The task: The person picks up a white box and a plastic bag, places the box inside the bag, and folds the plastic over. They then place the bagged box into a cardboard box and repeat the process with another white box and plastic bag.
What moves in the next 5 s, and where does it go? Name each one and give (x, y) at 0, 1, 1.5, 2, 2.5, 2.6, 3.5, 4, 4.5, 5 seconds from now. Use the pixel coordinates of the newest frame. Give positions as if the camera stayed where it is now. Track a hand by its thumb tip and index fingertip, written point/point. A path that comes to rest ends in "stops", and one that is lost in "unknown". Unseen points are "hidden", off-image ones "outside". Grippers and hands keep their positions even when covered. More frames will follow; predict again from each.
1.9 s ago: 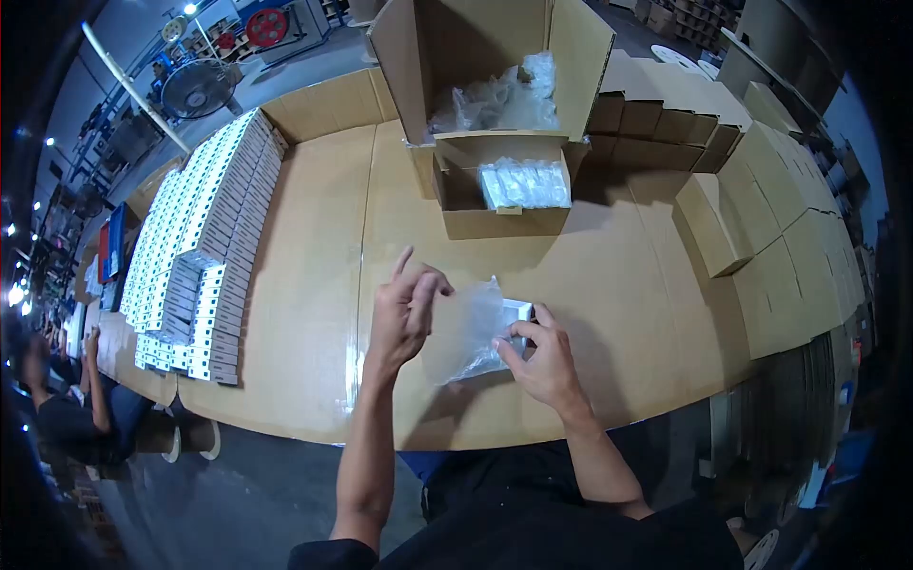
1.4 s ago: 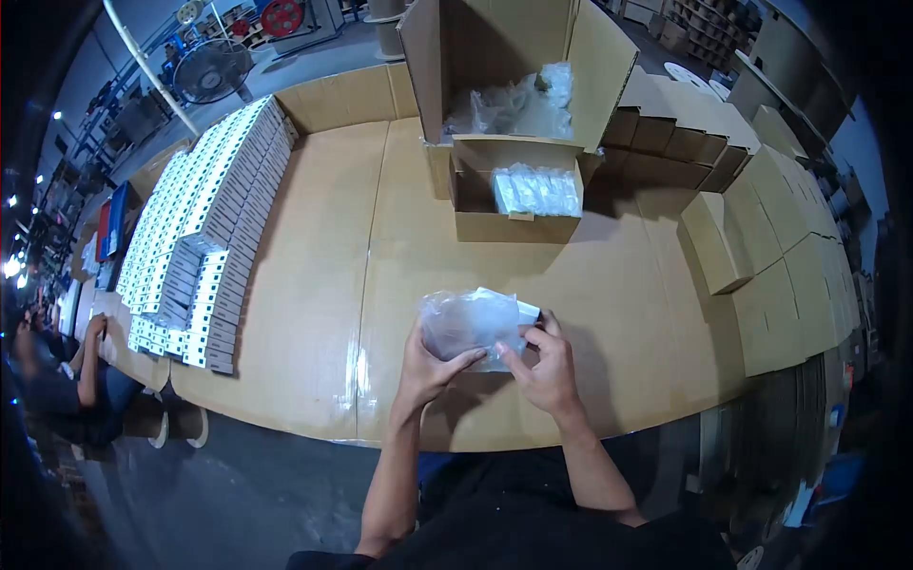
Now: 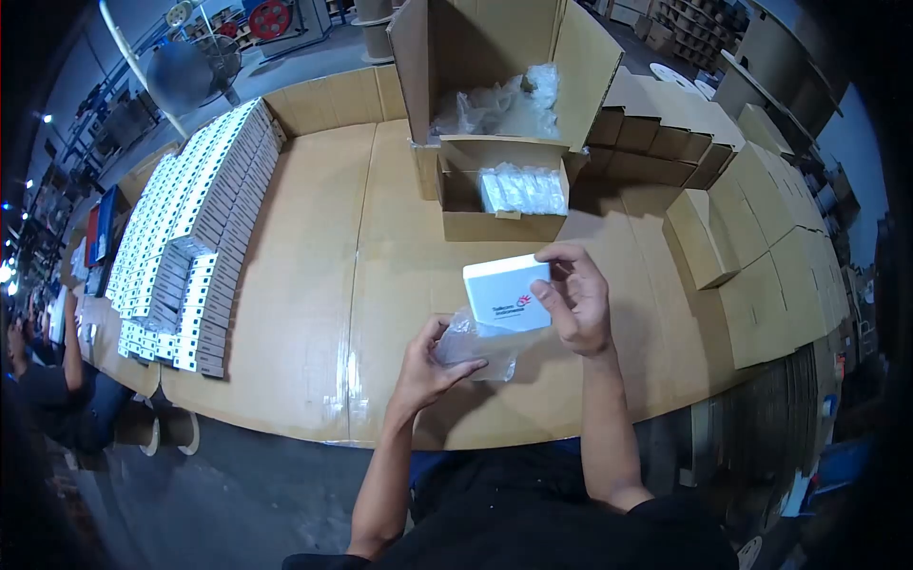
white box with logo: (508, 295) (472, 310) (474, 333) (475, 329) (479, 336) (482, 339) (479, 225) (474, 181) (478, 185) (481, 189)
clear plastic bag: (478, 346) (472, 341) (474, 328) (474, 329) (477, 335) (483, 335) (479, 226) (475, 182) (478, 185) (481, 189)
white box with logo: hidden hidden hidden hidden hidden hidden hidden hidden (181, 243) (242, 281)
left hand: (484, 362)/(469, 324) (449, 318)/(439, 303) (430, 313)/(431, 306) (456, 326)/(446, 307) (459, 327)/(448, 341) (459, 326)/(447, 342) (376, 312)/(351, 273) (217, 274)/(201, 253) (183, 247)/(175, 229) (239, 313)/(230, 294)
right hand: (532, 286)/(539, 257) (505, 321)/(506, 314) (517, 319)/(518, 313) (489, 336)/(492, 317) (510, 352)/(512, 337) (501, 361)/(494, 346) (506, 243)/(508, 225) (482, 193)/(486, 177) (483, 199)/(487, 190) (421, 278)/(421, 245)

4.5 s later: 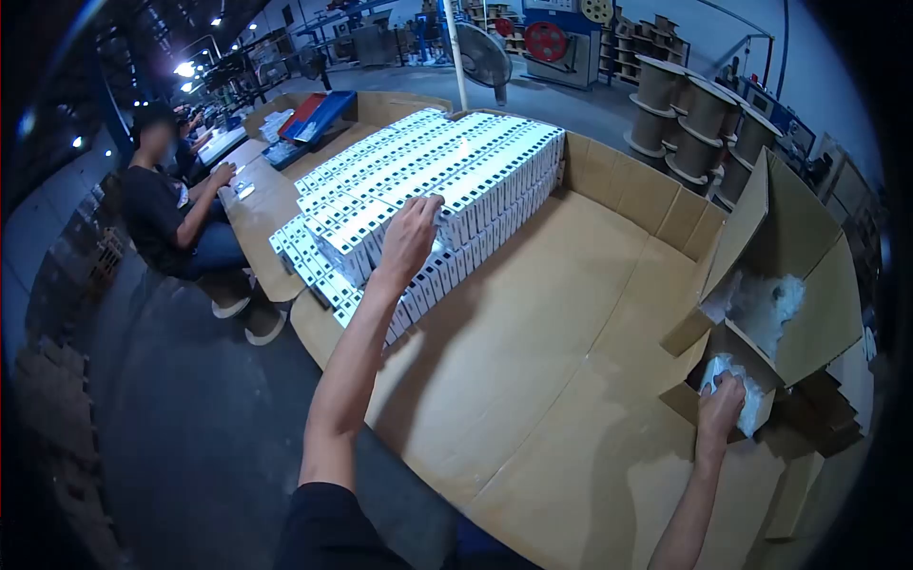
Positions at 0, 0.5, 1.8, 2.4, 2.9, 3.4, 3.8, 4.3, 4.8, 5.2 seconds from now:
white box with logo: (435, 221) (507, 331) (755, 491) (706, 505) (697, 510) (693, 500) (673, 512) (680, 511) (675, 516) (667, 522)
clear plastic bag: hidden hidden (792, 365) (675, 513) (668, 499) (658, 502) (658, 497) (671, 513) (668, 516) (652, 520)
left hand: (434, 225)/(440, 204) (478, 355)/(492, 339) (791, 340)/(790, 326) (683, 459)/(677, 468) (640, 440)/(642, 437) (652, 494)/(643, 501) (638, 478)/(629, 495) (680, 501)/(702, 492) (689, 502)/(689, 493) (697, 487)/(677, 495)
right hand: (711, 387)/(719, 382) (652, 439)/(666, 409) (745, 514)/(746, 501) (689, 524)/(694, 504) (695, 517)/(683, 516) (684, 509)/(680, 507) (659, 515)/(659, 511) (666, 514)/(667, 515) (658, 520)/(663, 520) (646, 529)/(656, 529)

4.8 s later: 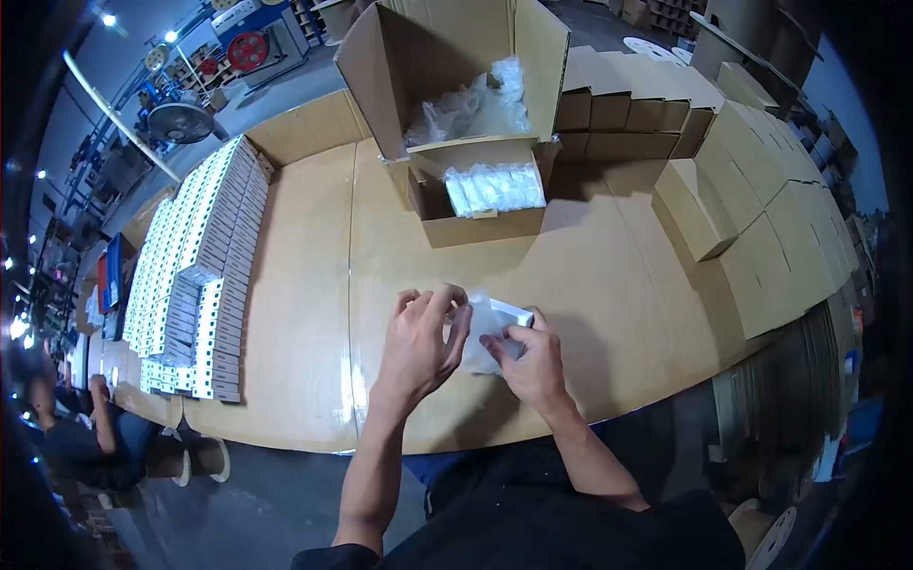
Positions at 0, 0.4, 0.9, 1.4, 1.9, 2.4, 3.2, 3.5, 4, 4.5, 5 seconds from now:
white box with logo: (504, 326) (501, 336) (503, 330) (518, 289) (460, 267) (470, 291) (449, 318) (451, 319) (449, 322) (452, 327) (456, 337)
clear plastic bag: (479, 333) (469, 347) (453, 331) (444, 335) (456, 345) (457, 348) (455, 354) (454, 347) (448, 340) (449, 326) (453, 337)
left hand: (469, 309)/(461, 302) (468, 291)/(466, 311) (357, 281)/(414, 292) (464, 360)/(432, 322) (474, 369)/(445, 328) (470, 372)/(443, 333) (462, 358)/(439, 329) (446, 340)/(439, 328) (428, 330)/(416, 316) (408, 323)/(406, 316) (448, 335)/(445, 334)
right hand: (485, 342)/(497, 338) (480, 358)/(498, 350) (480, 356)/(507, 355) (532, 299)/(532, 283) (487, 278)/(515, 250) (499, 273)/(517, 254) (471, 291)/(483, 285) (484, 298)/(491, 282) (489, 314)/(490, 310) (492, 312)/(492, 306) (485, 332)/(485, 323)

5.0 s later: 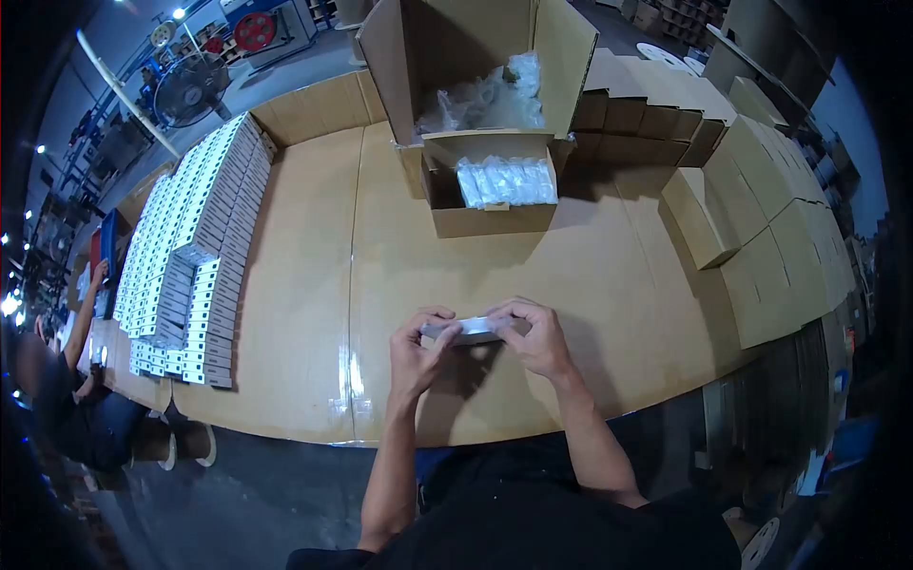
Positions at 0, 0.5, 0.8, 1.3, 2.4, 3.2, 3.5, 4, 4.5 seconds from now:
white box with logo: (466, 331) (464, 334) (460, 335) (457, 321) (465, 182) (459, 182) stops
clear plastic bag: (464, 331) (457, 333) (454, 335) (451, 323) (465, 182) (459, 182) stops
white box with logo: hidden hidden hidden hidden (186, 252) (196, 270) (357, 293) (525, 280) (578, 229)
left hand: (455, 328)/(451, 326) (441, 318)/(432, 333) (422, 312)/(411, 316) (434, 332)/(420, 302) (192, 260)/(181, 240) (200, 299)/(189, 286) (359, 337)/(345, 324) (444, 106)/(437, 98) (437, 79)/(431, 75)
right hand: (493, 327)/(493, 317) (485, 346)/(475, 330) (491, 338)/(484, 327) (489, 326)/(477, 319) (460, 198)/(463, 186) (451, 214)/(459, 192) (385, 308)/(391, 272) (536, 287)/(545, 264) (590, 252)/(578, 238)

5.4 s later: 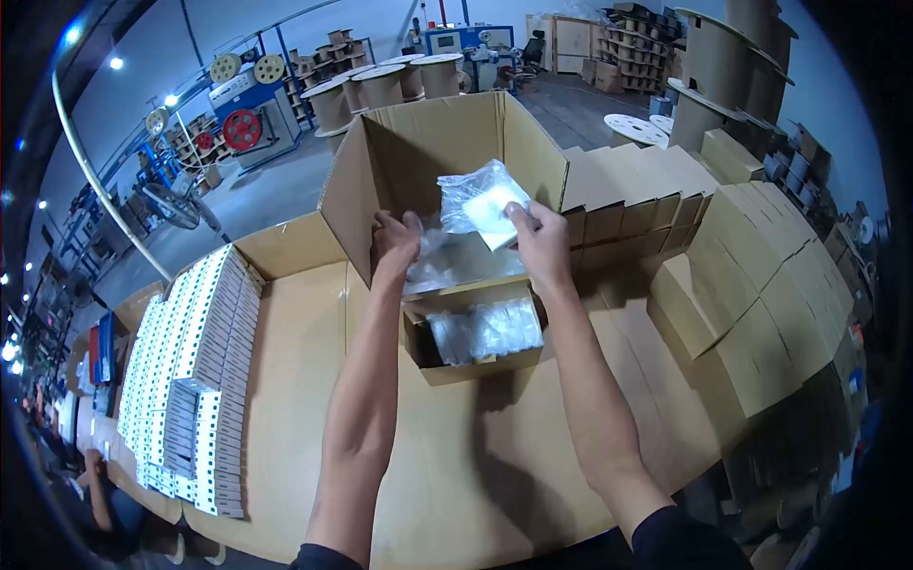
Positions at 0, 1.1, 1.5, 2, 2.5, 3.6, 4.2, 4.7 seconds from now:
white box with logo: (498, 214) (513, 479) (513, 478) (508, 471) (505, 474) (500, 484) (518, 437) (484, 468)
clear plastic bag: (475, 197) (472, 500) (474, 478) (479, 481) (481, 494) (466, 496) stops
left hand: (403, 214)/(386, 220) (427, 477)/(429, 473) (422, 483)/(430, 477) (428, 491)/(438, 492) (459, 480)/(452, 469) (441, 488)/(414, 458) (479, 512)/(437, 471) (478, 510)/(437, 470)
right hand: (510, 208)/(508, 219) (507, 498)/(511, 485) (515, 484)/(516, 483) (515, 475)/(509, 476) (507, 483)/(505, 482) (495, 497)/(506, 497) (541, 453)/(548, 419) (508, 470)/(518, 446)

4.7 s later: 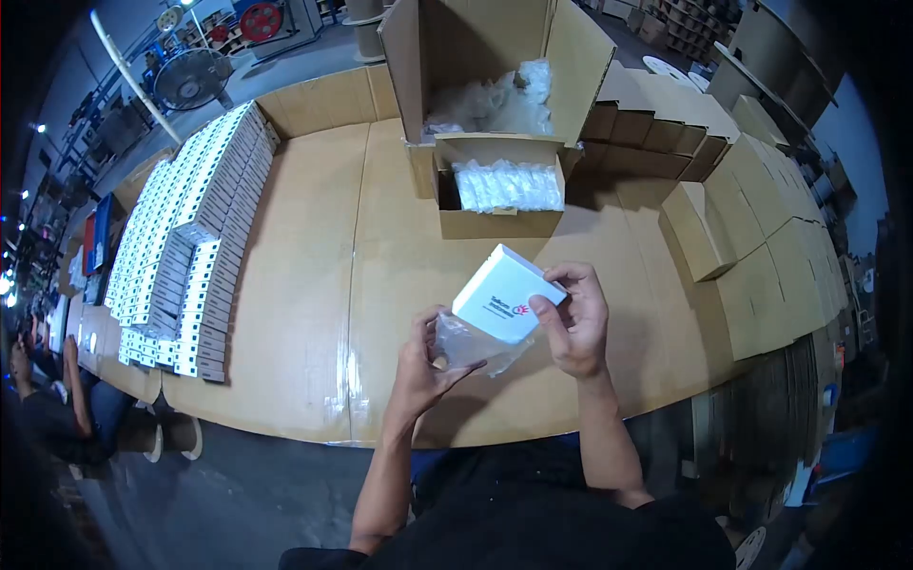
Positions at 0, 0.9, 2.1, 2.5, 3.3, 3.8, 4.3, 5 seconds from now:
white box with logo: (508, 295) (464, 323) (469, 341) (474, 344) (463, 354) (464, 194) (445, 171) (432, 189)
clear plastic bag: (478, 343) (465, 353) (466, 341) (471, 344) (459, 355) (464, 197) (446, 172) (432, 189)
left hand: (484, 362)/(448, 310) (437, 326)/(426, 314) (463, 347)/(449, 319) (453, 339)/(443, 348) (458, 362)/(455, 339) (327, 304)/(309, 273) (187, 242)/(175, 228) (193, 264)/(180, 253)
right hand: (533, 300)/(547, 274) (505, 324)/(511, 309) (488, 344)/(486, 329) (501, 352)/(507, 338) (495, 360)/(481, 347) (486, 221)/(494, 203) (444, 183)/(450, 173) (432, 216)/(427, 191)

